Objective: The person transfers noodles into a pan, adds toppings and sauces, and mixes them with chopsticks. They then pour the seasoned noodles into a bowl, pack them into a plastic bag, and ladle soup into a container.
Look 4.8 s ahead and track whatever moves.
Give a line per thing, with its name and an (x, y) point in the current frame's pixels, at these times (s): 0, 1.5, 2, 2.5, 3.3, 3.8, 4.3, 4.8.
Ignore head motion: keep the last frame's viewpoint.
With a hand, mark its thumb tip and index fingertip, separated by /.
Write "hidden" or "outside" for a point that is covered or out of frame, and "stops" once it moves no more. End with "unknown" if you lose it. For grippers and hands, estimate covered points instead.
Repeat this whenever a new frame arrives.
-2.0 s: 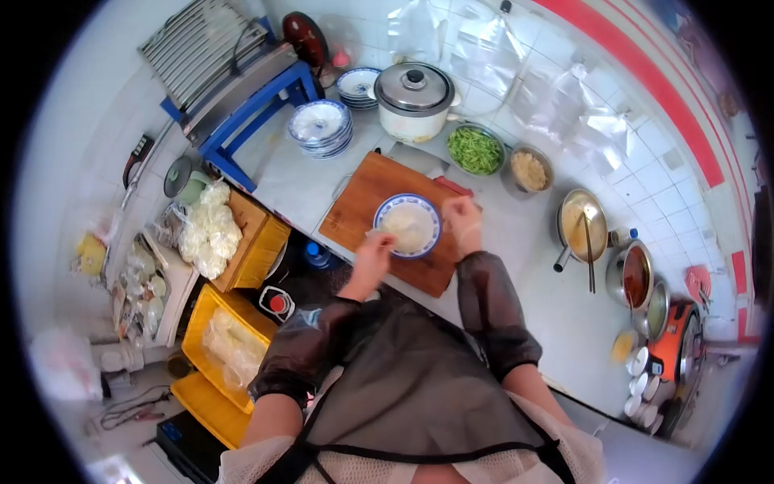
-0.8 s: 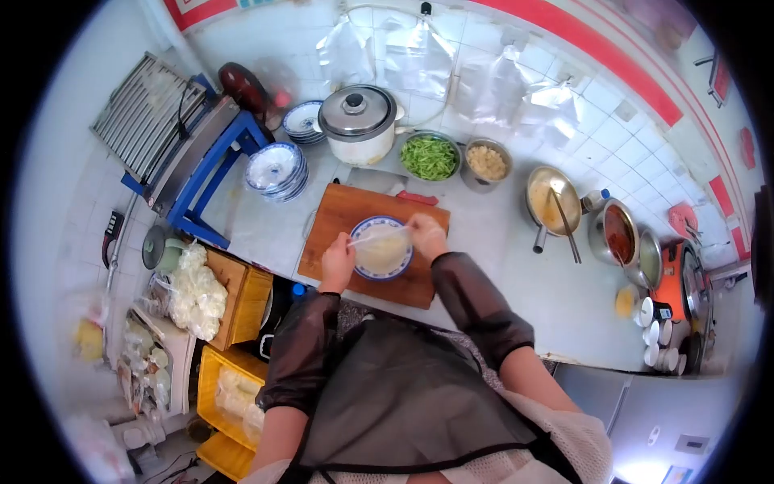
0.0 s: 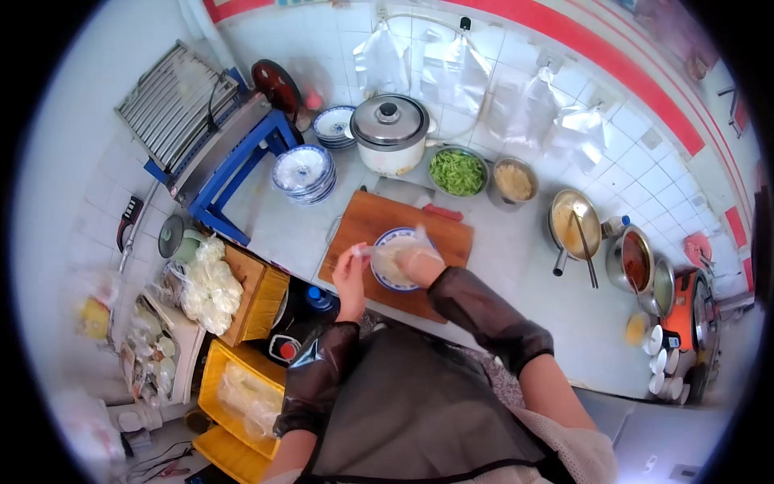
blue and white patterned bowl: (402, 259) (450, 249) (562, 238) (576, 219) (557, 311) stops
gold metal pan with handle: (574, 224) (574, 224) (574, 224) (574, 224) (572, 227) (575, 246) (525, 264) (493, 237)
pair of dark chopsticks: (585, 252) (585, 252) (585, 252) (585, 252) (585, 252) (601, 291) (565, 303) (539, 270)
portion of wide noodles: (395, 263) (451, 249) (552, 233) (588, 233) (587, 229) (592, 250) (547, 262) (510, 229)
left hand: (357, 254)/(361, 249) (409, 241)/(444, 242) (545, 223)/(551, 222) (574, 237)/(561, 217) (571, 250)/(570, 258) (582, 281)/(579, 288) (538, 306)/(537, 316) (510, 276)/(510, 286)
right hand: (394, 260)/(397, 258) (455, 299)/(475, 272) (602, 296)/(617, 289) (599, 281)/(604, 270) (617, 224)/(628, 212) (618, 227)/(618, 209) (601, 225)/(612, 224) (514, 180)/(507, 172)

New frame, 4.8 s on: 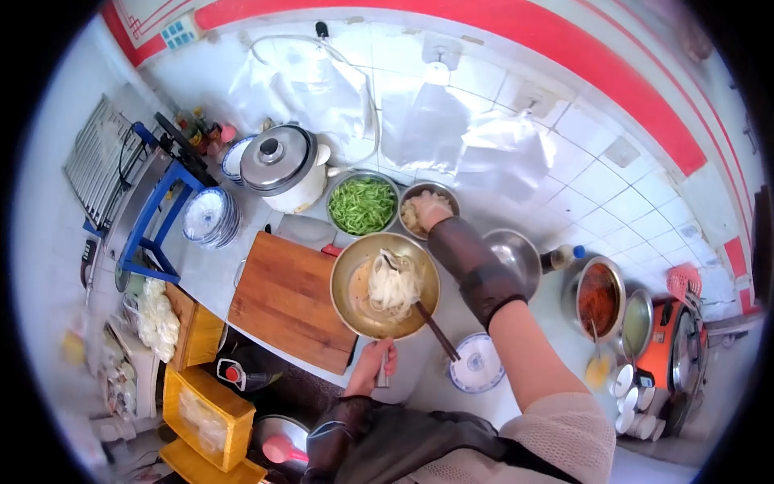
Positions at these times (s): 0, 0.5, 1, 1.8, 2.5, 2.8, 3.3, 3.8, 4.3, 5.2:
blue and white patterned bowl: (476, 363) (476, 363) (476, 363) (476, 363) (476, 363) (476, 363) (476, 363) (508, 369) (539, 380) (539, 380)
gold metal pan with handle: (385, 287) (387, 276) (373, 279) (343, 274) (362, 287) (380, 297) (420, 320) (455, 350) (535, 352) (569, 375)
pair of dark chopsticks: (437, 330) (438, 320) (426, 321) (397, 306) (416, 329) (429, 345) (469, 374) (496, 404) (566, 400) (602, 405)
chili-stained metal ladle: (595, 336) (595, 336) (595, 336) (595, 336) (595, 336) (595, 336) (595, 336) (595, 336) (616, 333) (630, 352)
portion of wide noodles: (393, 284) (393, 274) (374, 281) (341, 272) (368, 289) (382, 301) (428, 332) (476, 371) (553, 374) (588, 395)
handful of beige gluten cubes: (420, 213) (394, 253) (377, 254) (339, 250) (372, 259) (391, 275) (445, 310) (493, 346) (572, 356) (603, 374)
handful of green cucumber shreds: hidden hidden hidden (367, 193) (359, 262) (378, 274) (431, 303) (481, 339) (564, 351) (596, 374)
left hand: (390, 339)/(390, 351) (390, 327)/(390, 339) (381, 332)/(381, 342) (353, 321)/(356, 334) (369, 342)/(370, 352) (385, 353)/(386, 364) (420, 379)/(417, 389) (449, 407)/(446, 415) (532, 406)/(528, 413) (575, 421)/(573, 428)
right hand: (422, 211)/(415, 200) (409, 235)/(402, 216) (422, 214)/(423, 203) (368, 193)/(365, 185) (430, 202)/(429, 199) (433, 215)/(434, 212) (483, 297)/(481, 287) (519, 369)/(519, 367) (628, 330)/(624, 326) (647, 357)/(640, 354)

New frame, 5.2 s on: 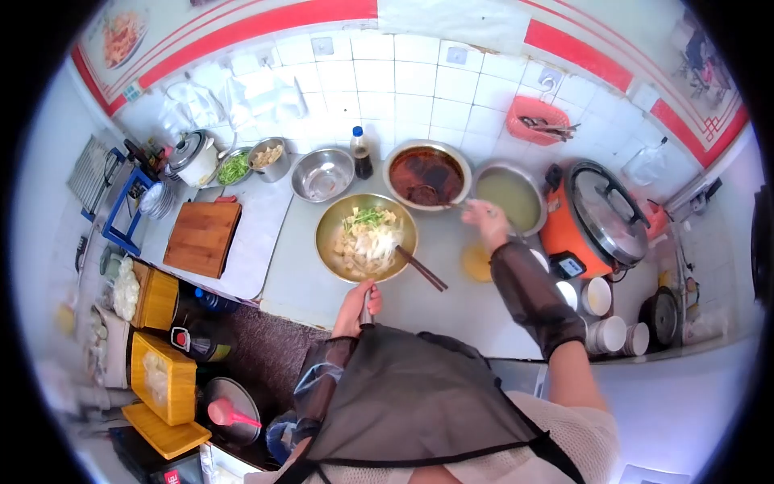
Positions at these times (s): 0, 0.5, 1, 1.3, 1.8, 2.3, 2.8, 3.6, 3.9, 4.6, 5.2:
gold metal pan with handle: (366, 238) (371, 243) (366, 246) (366, 236) (385, 208) (371, 223) (357, 236) (367, 228) (379, 206) (373, 210) (456, 217)
pair of dark chopsticks: (421, 267) (426, 273) (422, 275) (421, 264) (440, 241) (427, 251) (415, 259) (423, 257) (434, 237) (429, 236) (497, 267)
chili-stained metal ladle: (445, 203) (454, 194) (433, 184) (436, 172) (410, 171) (435, 176) (421, 200) (448, 190) (426, 187) (449, 205) (449, 205)
portion of wide noodles: (368, 243) (374, 246) (369, 249) (367, 239) (388, 215) (374, 229) (361, 240) (370, 234) (381, 213) (376, 217) (459, 223)
handful of green cucumber shreds: (365, 218) (373, 222) (367, 226) (366, 216) (377, 188) (362, 205) (348, 217) (357, 210) (367, 190) (366, 188) (461, 193)
left hand: (371, 280)/(372, 290) (375, 285)/(377, 294) (372, 288)/(374, 297) (371, 275)/(373, 284) (390, 249)/(390, 258) (377, 264)/(379, 273) (366, 276)/(368, 285) (373, 269)/(375, 277) (383, 246)/(384, 254) (375, 252)/(376, 262) (442, 260)/(441, 270)
right hand: (475, 205)/(469, 207) (479, 204)/(473, 202) (444, 179)/(443, 180) (464, 168)/(459, 170) (457, 240)/(443, 227) (459, 187)/(452, 185) (430, 221)/(426, 216) (463, 199)/(462, 195) (461, 218)/(454, 209) (435, 227)/(434, 222) (527, 206)/(527, 209)

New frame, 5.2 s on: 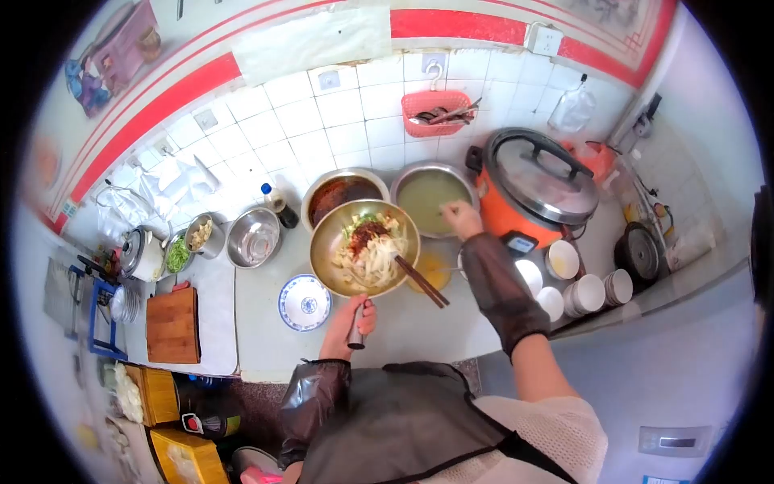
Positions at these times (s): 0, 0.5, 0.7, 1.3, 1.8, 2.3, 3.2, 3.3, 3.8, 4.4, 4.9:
gold metal pan with handle: (364, 248) (388, 251) (387, 252) (396, 244) (393, 256) (403, 252) (415, 289) (417, 288) (414, 277) (387, 265) (309, 275)
pair of dark chopsticks: (422, 282) (441, 287) (441, 286) (449, 279) (446, 290) (453, 291) (453, 337) (452, 337) (459, 328) (445, 284) (354, 256)
steel ladle: (445, 215) (440, 238) (456, 223) (444, 214) (464, 215) (449, 227) (492, 275) (499, 271) (464, 214) (514, 190) (514, 190)
portion of wide noodles: (369, 253) (390, 257) (389, 259) (399, 249) (395, 261) (405, 256) (415, 293) (417, 291) (417, 282) (390, 268) (310, 277)
handful of green cucumber shreds: (360, 223) (379, 230) (379, 232) (387, 224) (387, 235) (394, 231) (415, 266) (418, 265) hidden hidden hidden
left hand: (364, 294)/(366, 304) (386, 293)/(387, 301) (388, 293)/(389, 302) (396, 283)/(396, 292) (393, 296)/(394, 305) (401, 292)/(401, 301) (402, 328)/(402, 336) (404, 326)/(403, 333) (401, 320)/(401, 330) (394, 310)/(398, 320) (340, 304)/(345, 312)
right hand: (447, 204)/(449, 207) (454, 217)/(455, 215) (458, 217)/(458, 218) (484, 235)/(475, 231) (474, 222)/(473, 218) (492, 241)/(482, 236) (501, 293)/(497, 287) (516, 291)/(511, 285) (480, 273)/(476, 259) (430, 260)/(428, 258) (350, 258)/(351, 251)

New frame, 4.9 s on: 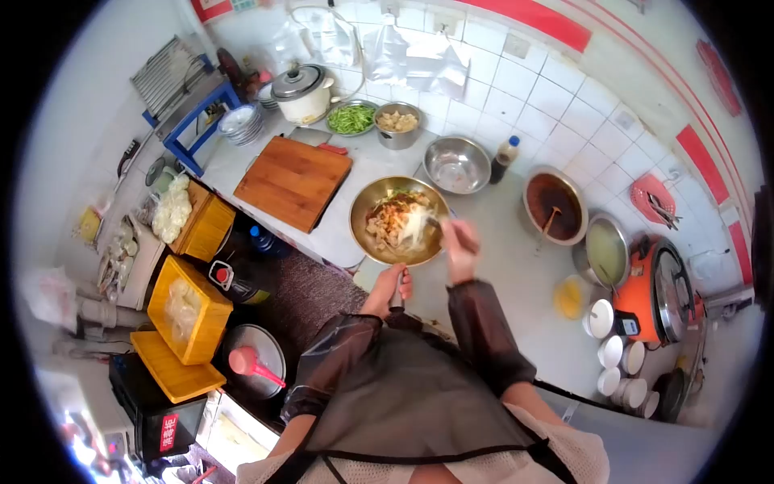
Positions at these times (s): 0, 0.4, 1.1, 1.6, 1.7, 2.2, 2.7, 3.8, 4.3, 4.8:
gold metal pan with handle: (400, 221) (407, 218) (399, 218) (401, 216) (416, 218) (408, 214) (402, 214) (404, 215) (403, 213) (416, 217)
pair of dark chopsticks: (451, 232) (446, 188) (482, 204) (476, 214) (477, 208) (483, 208) (485, 213) (489, 206) (474, 210) (465, 216)
right hand: (447, 232)/(451, 226) (437, 187)/(437, 191) (469, 200)/(464, 202) (464, 208)/(457, 210) (466, 204)/(461, 206) (477, 206)/(470, 208) (477, 204)/(472, 206) (475, 203)/(469, 206) (466, 201)/(460, 204) (462, 206)/(456, 208)

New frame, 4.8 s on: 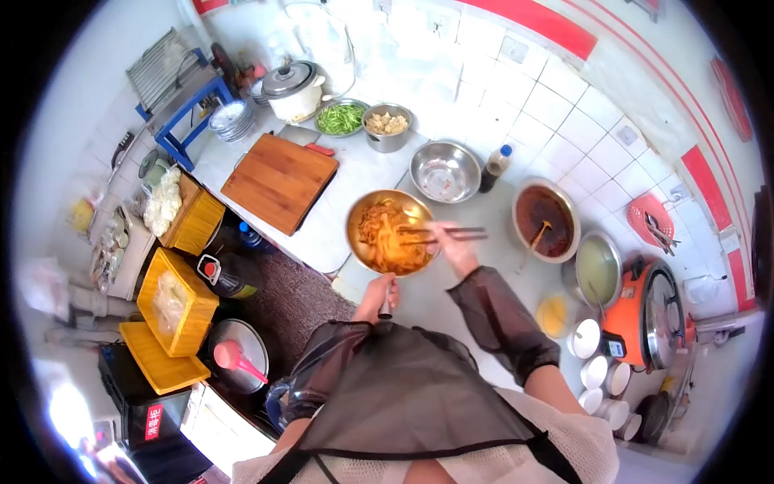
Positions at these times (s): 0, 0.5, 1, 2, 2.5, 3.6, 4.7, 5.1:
gold metal pan with handle: (393, 232) (402, 235) (394, 230) (394, 226) (380, 217) (389, 223) (379, 217) (383, 214)
pair of dark chopsticks: (443, 235) (442, 228) (463, 229) (450, 232) (442, 219) (456, 239) (468, 214) (456, 222)
portion of wide noodles: (392, 236) (399, 238) (393, 230) (391, 237) (380, 226) stops
left hand: (392, 275)/(393, 285) (398, 277)/(400, 287) (396, 276)/(397, 286) (392, 266)/(392, 274) (386, 265)/(387, 276) (391, 268)/(392, 278) (383, 263)/(384, 272) (383, 260)/(384, 270)
right hand: (441, 225)/(435, 226) (439, 221)/(434, 220) (463, 218)/(452, 220) (449, 221)/(444, 224) (435, 213)/(432, 212) (454, 227)/(445, 228) (468, 199)/(459, 208) (455, 214)/(448, 216)

